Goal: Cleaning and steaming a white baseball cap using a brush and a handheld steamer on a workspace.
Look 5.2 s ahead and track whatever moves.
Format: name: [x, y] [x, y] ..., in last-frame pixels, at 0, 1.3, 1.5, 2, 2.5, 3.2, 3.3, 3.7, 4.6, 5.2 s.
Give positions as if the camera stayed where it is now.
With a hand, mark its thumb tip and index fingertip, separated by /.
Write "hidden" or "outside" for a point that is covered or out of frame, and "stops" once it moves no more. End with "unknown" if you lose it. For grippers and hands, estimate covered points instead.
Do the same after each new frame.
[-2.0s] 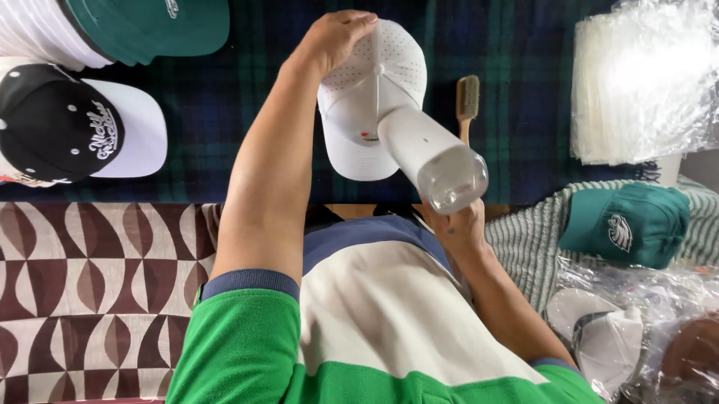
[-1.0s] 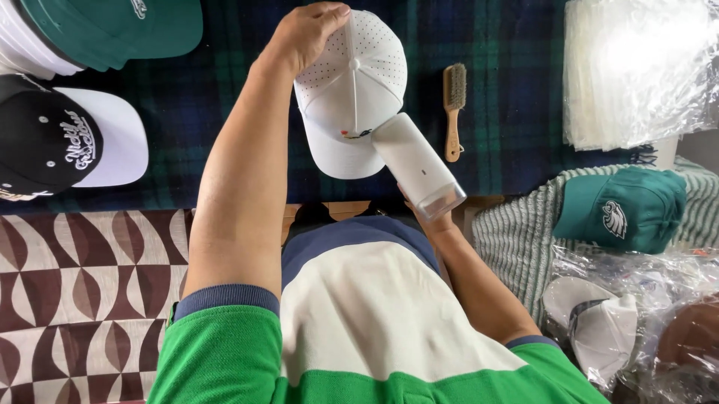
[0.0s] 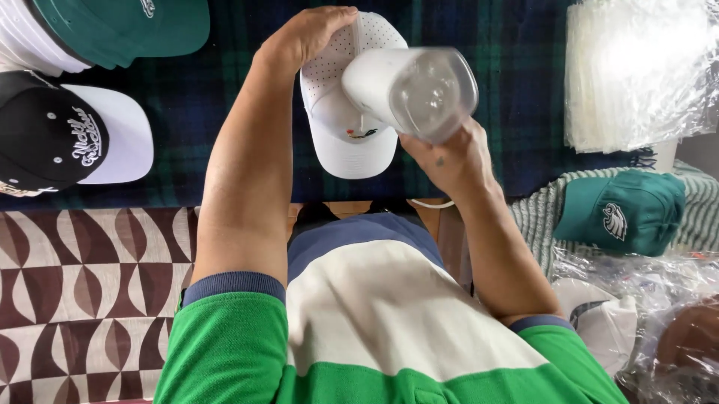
white handheld steamer: [409, 92] [344, 172] [292, 157] [381, 175] [435, 144] [291, 155] [278, 152] [371, 179] [429, 124] [422, 99]
left hand: [352, 15]/[354, 9] [319, 156]/[327, 153] [321, 155]/[330, 154] [315, 153]/[324, 156] [310, 149]/[320, 153] [315, 159]/[325, 159] [317, 156]/[330, 155] [315, 156]/[325, 161] [353, 14]/[357, 8] [350, 14]/[354, 3]
right hand: [405, 138]/[424, 108] [368, 204]/[372, 178] [304, 182]/[331, 163] [407, 194]/[405, 171] [440, 176]/[448, 167] [322, 175]/[331, 158] [316, 170]/[323, 151] [394, 201]/[395, 171] [415, 153]/[426, 133] [414, 141]/[431, 118]

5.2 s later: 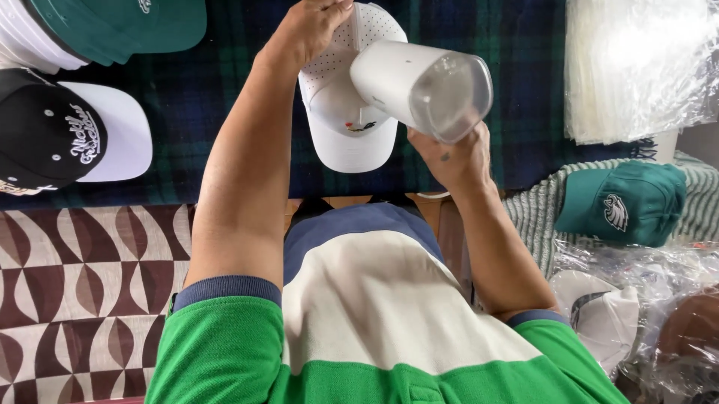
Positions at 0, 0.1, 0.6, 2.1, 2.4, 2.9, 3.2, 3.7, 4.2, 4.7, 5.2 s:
white handheld steamer: [420, 90] [431, 110] [425, 149] [289, 129] [320, 141] [313, 150] [313, 169] [288, 153] [286, 125] [298, 124] [242, 91]
left hand: [347, 5]/outside [346, 2]/outside [343, 2]/outside [301, 169]/[298, 147] [323, 175]/[305, 143] [336, 181]/[316, 147] [342, 183]/[344, 192] [318, 167]/[322, 177] [316, 154]/[286, 132] [319, 141]/[286, 106] [264, 126]/[262, 129]
right hand: [414, 132]/[430, 109] [411, 140]/[423, 125] [399, 168]/[394, 175] [382, 65]/[372, 45] [344, 19]/outside [347, 17]/outside [350, 23]/[338, 1] [349, 21]/[338, 0] [346, 19]/[335, 2] [353, 17]/outside [354, 15]/[344, 2]

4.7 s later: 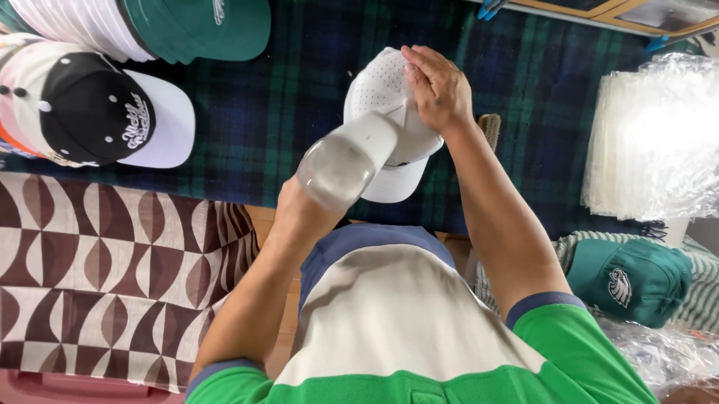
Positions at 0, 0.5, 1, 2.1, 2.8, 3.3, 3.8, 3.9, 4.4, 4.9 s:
white handheld steamer: [348, 158] [296, 114] [355, 73] [260, 96] [262, 83] stops
wooden bristle brush: [489, 130] [489, 130] [489, 130] [482, 149] [415, 37] [426, 44] [439, 54] [447, 73] [478, 72] [465, 78]
left hand: [362, 176]/[336, 137] [307, 146]/[304, 148] [352, 124]/[326, 106] [274, 111]/[264, 124] [338, 135]/[339, 133] [341, 138]/[336, 161] [363, 72]/[368, 51] [382, 60]/[385, 46] [376, 48]/[379, 56] [382, 48]/[387, 51]
right hand: [411, 67]/[405, 49] [412, 65]/[404, 51] [432, 67]/[429, 66] [468, 175]/[481, 175] [444, 65]/[433, 53] [452, 40]/[441, 57] [454, 97]/[455, 79] [454, 84]/[450, 96] [489, 111]/[490, 91] [476, 105]/[472, 99]

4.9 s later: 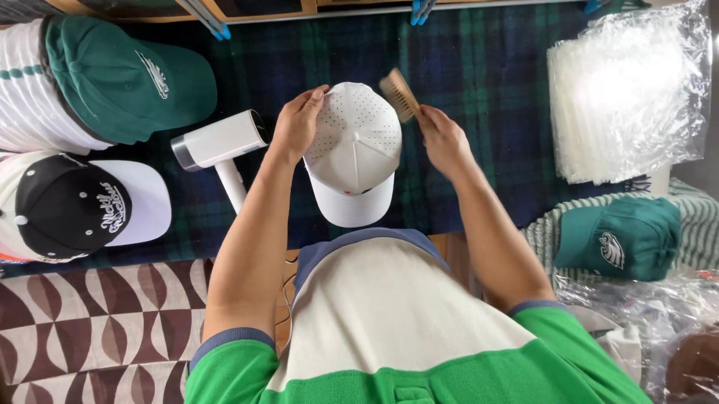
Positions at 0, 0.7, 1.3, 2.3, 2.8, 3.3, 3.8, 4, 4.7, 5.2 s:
wooden bristle brush: [404, 99] [418, 154] [419, 140] [390, 132] [361, 98] [321, 108] [328, 82] [324, 62] [359, 90] [358, 105]
left hand: [320, 90]/[328, 88] [322, 89]/[328, 87] [316, 89]/[323, 88] [306, 105]/[317, 99] [384, 150]/[377, 125] [310, 132]/[301, 135] [316, 87]/[308, 99] [311, 70]/[303, 88] [349, 96]/[338, 109] [340, 113]/[328, 124]
right hand: [424, 118]/[420, 113] [423, 182]/[422, 169] [432, 173]/[432, 158] [413, 164]/[409, 150] [379, 152]/[386, 140] [370, 163]/[367, 151] stops

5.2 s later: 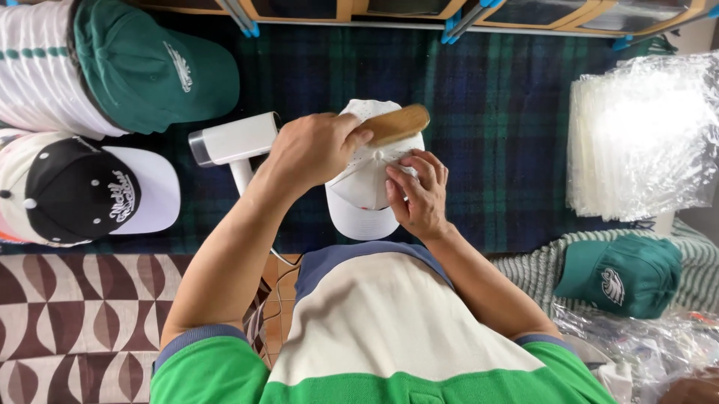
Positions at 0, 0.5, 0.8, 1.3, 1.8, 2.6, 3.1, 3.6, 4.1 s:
wooden bristle brush: [388, 127] [380, 123] [306, 144] [305, 181] [343, 164] [358, 94] [304, 172] [343, 205] [340, 226]
left hand: [366, 130]/[352, 139] [351, 133]/[341, 140] [291, 149]/[289, 166] [298, 202]/[306, 214] [330, 188]/[326, 188] [345, 87]/[330, 106] [302, 192]/[305, 207] [363, 233]/[361, 229] [338, 213]/[336, 201]
right hand: [388, 181]/[387, 168] [400, 156]/[399, 152] [403, 114]/[394, 104] [407, 113]/[400, 103] [406, 113]/[401, 107] [424, 127]/[417, 131] [419, 134]/[415, 123] [365, 244]/[356, 218] [368, 244]/[361, 227]

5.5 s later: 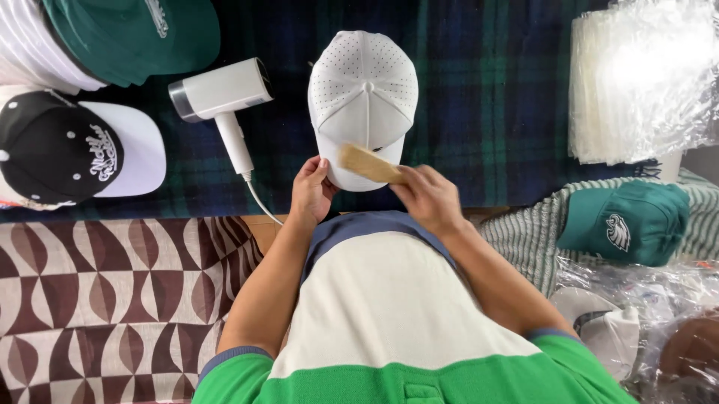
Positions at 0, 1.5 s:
wooden bristle brush: [374, 167] [458, 99]
left hand: [323, 160]/[327, 158] [321, 91]/[307, 67]
right hand: [394, 185]/[399, 171] [454, 133]/[462, 122]

